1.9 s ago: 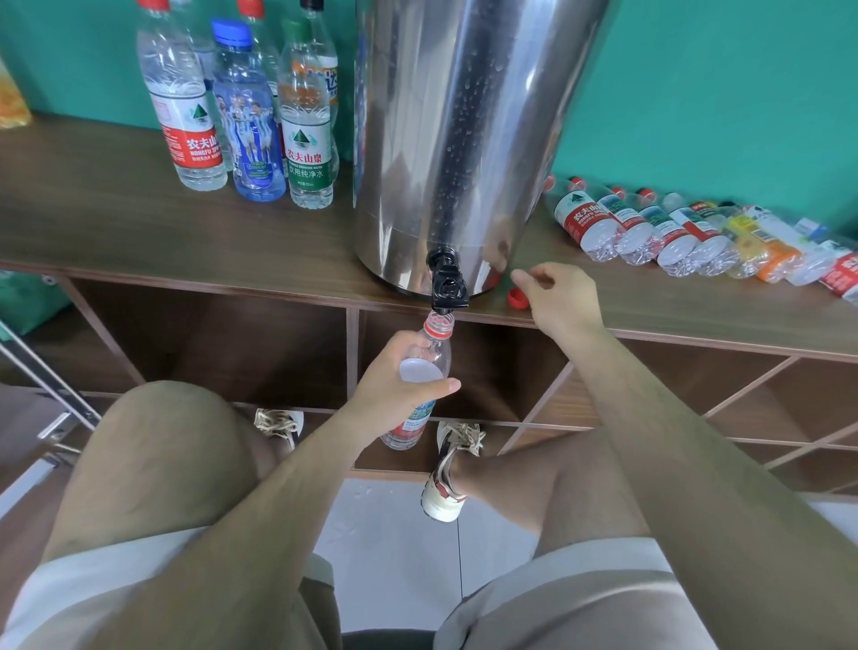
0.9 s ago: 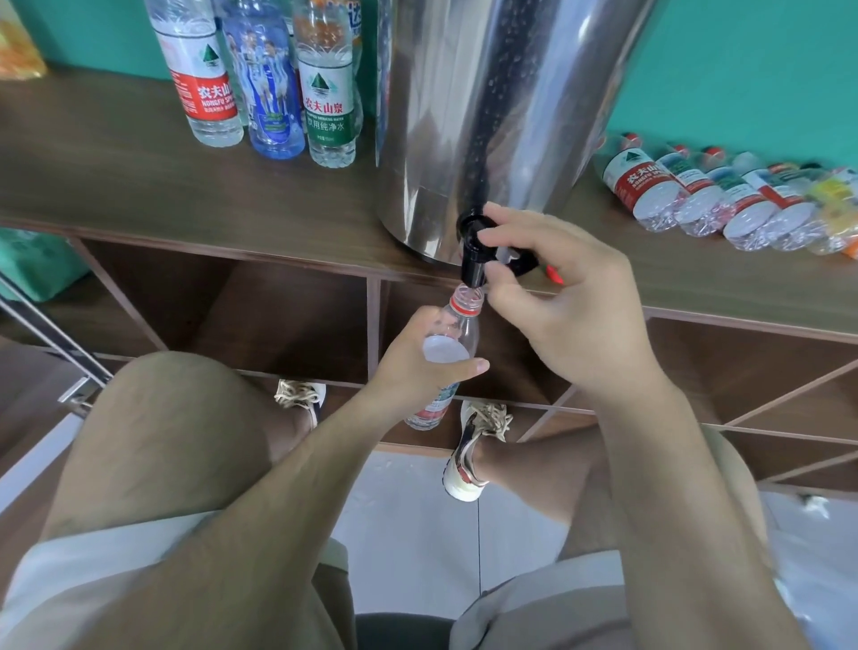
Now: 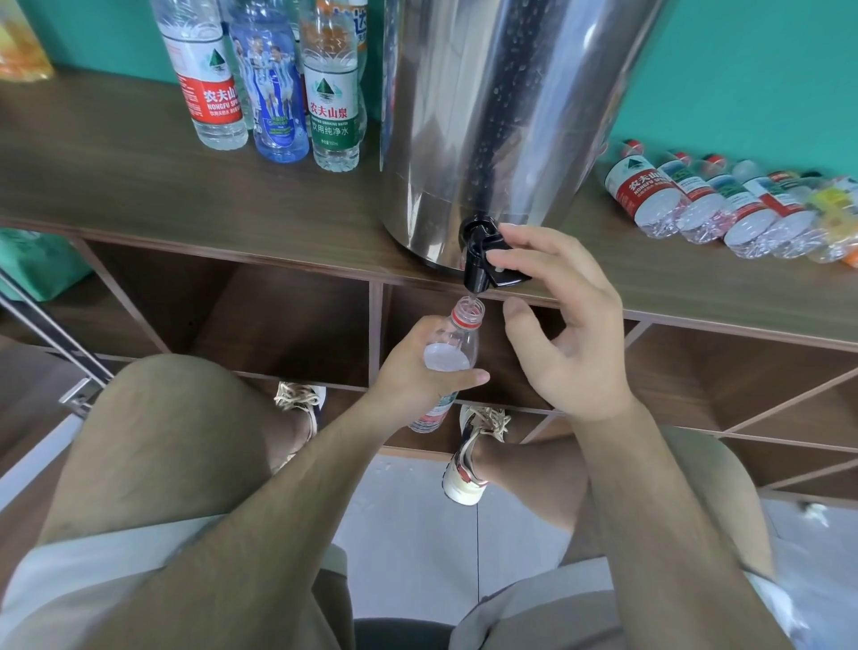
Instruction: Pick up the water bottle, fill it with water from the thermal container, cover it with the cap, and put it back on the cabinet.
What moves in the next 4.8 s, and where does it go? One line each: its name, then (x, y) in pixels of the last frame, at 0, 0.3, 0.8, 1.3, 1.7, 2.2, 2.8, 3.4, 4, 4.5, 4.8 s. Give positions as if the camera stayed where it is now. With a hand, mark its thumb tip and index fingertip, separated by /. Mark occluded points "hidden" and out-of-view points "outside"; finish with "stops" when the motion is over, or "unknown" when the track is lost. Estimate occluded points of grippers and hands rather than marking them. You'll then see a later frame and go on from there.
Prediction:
right hand: (522, 302)/(501, 258) (497, 278)/(498, 255) (512, 275)/(500, 256) (526, 271)/(501, 256) stops

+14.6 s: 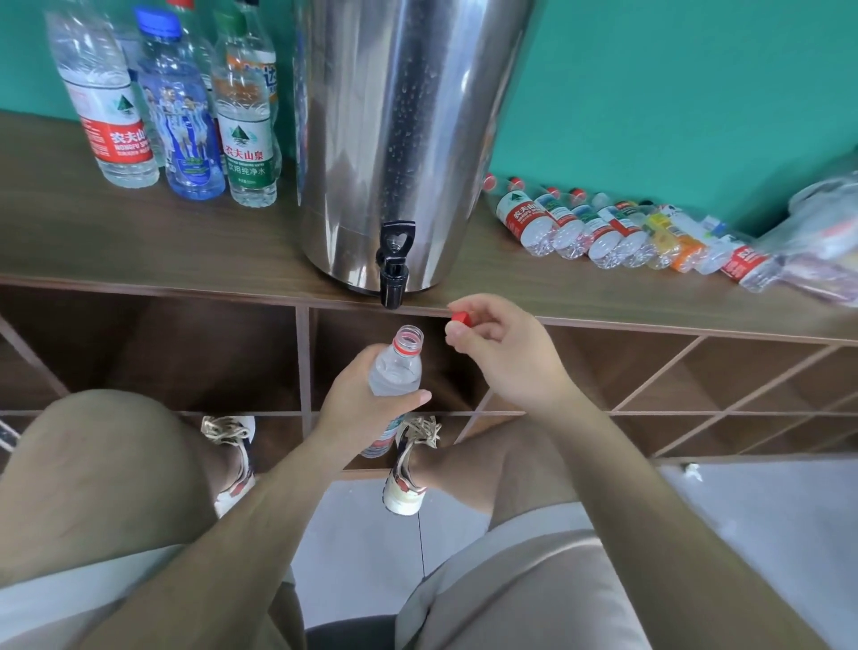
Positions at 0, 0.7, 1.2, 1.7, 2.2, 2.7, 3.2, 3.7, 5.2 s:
clear water bottle with red and white label: (390, 391) (403, 404) (399, 392) (266, 286) (115, 154) (98, 126) (72, 112) stops
red bottle cap: (460, 319) (446, 334) (438, 297) (249, 119) (72, 41) (56, 10) outside stops
clear water bottle with red and white label: (523, 218) (523, 218) (523, 218) (523, 218) (523, 218) (523, 218) (523, 218) (523, 218) (595, 259)
red bottle cap: (489, 184) (489, 184) (489, 184) (489, 184) (489, 184) (489, 184) (489, 184) (489, 184) (593, 187)
left hand: (427, 391)/(403, 357) (444, 406)/(431, 362) (440, 392)/(431, 347) (299, 249)/(265, 209) (141, 122)/(78, 89) (133, 193)/(63, 140) (119, 190)/(35, 144) (313, 92)/(320, 44) (609, 264)/(573, 231)
right hand: (451, 327)/(450, 314) (452, 350)/(423, 324) (433, 307)/(422, 293) (183, 90)/(297, 138) outside/(61, 33) (29, 98)/outside (29, 94)/outside (315, 13)/(315, 9) (567, 317)/(619, 297)

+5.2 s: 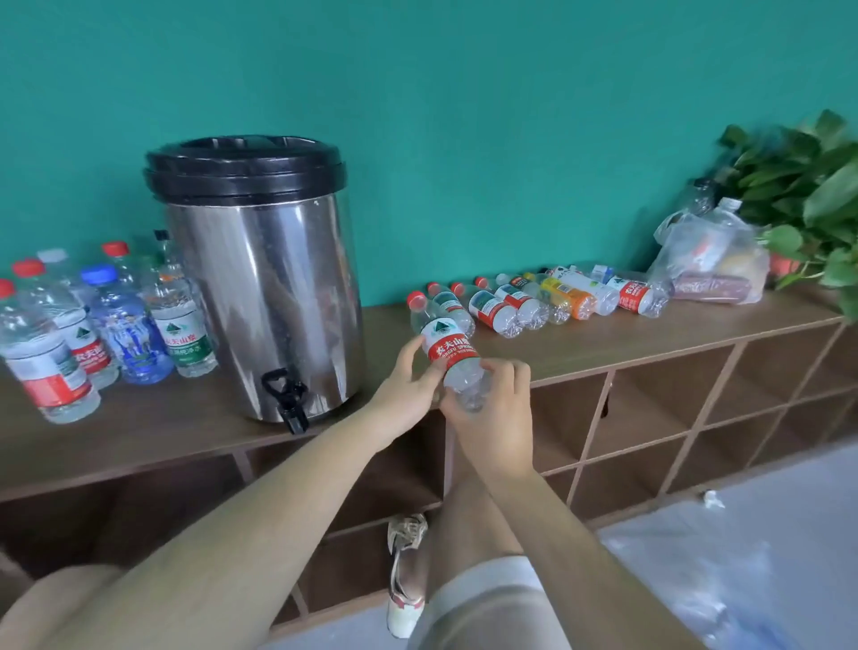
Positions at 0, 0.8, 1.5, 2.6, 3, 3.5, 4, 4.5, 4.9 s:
clear water bottle with red and white label: (448, 348) (271, 586) outside (291, 522) (309, 502) (307, 497) stops
red bottle cap: (417, 302) hidden hidden (376, 392) (385, 394) hidden hidden hidden hidden
black dispenser tap lever: (280, 386) (280, 386) (280, 386) (280, 386) (280, 386) (277, 389) (280, 402) (297, 413) (303, 407)
left hand: (453, 351)/(430, 331) (299, 636)/(285, 506) (306, 638)/(298, 559) (328, 518)/(299, 485) (339, 505)/(313, 472) (338, 500)/(307, 466) stops
right hand: (444, 399)/(481, 371) (277, 359)/(369, 414) (236, 460)/(318, 500) (369, 391)/(386, 387) (388, 399)/(393, 393) (272, 390)/(253, 366) (309, 396)/(284, 406) (293, 426)/(298, 411) (311, 425)/(307, 406)

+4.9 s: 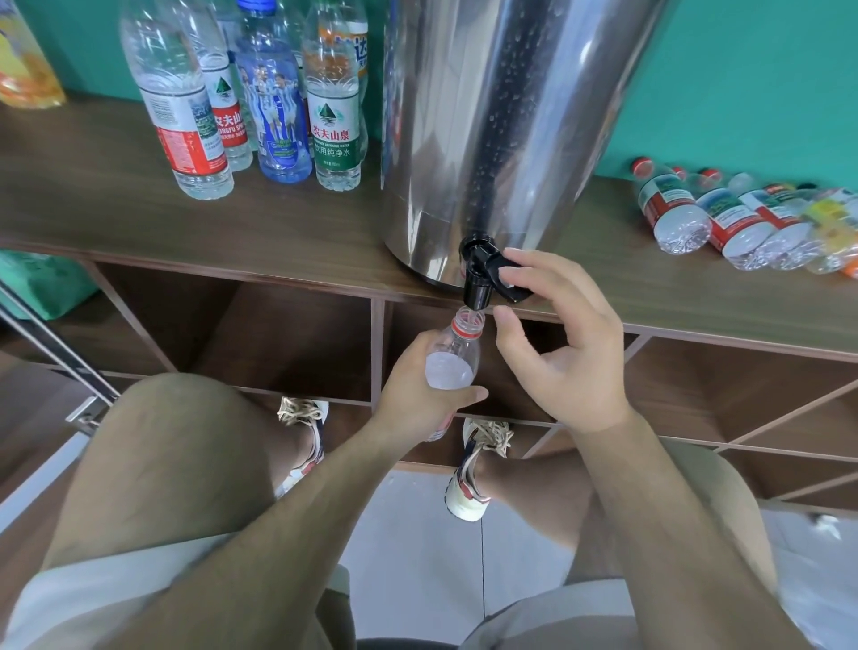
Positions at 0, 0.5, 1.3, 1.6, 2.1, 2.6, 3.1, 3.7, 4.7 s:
right hand: (507, 304)/(510, 275) (499, 324)/(498, 278) (533, 331)/(496, 274) (521, 327)/(497, 274) (526, 342)/(501, 273) (516, 329)/(504, 273) (533, 294)/(509, 276) (529, 298)/(514, 276) (532, 323)/(512, 277)

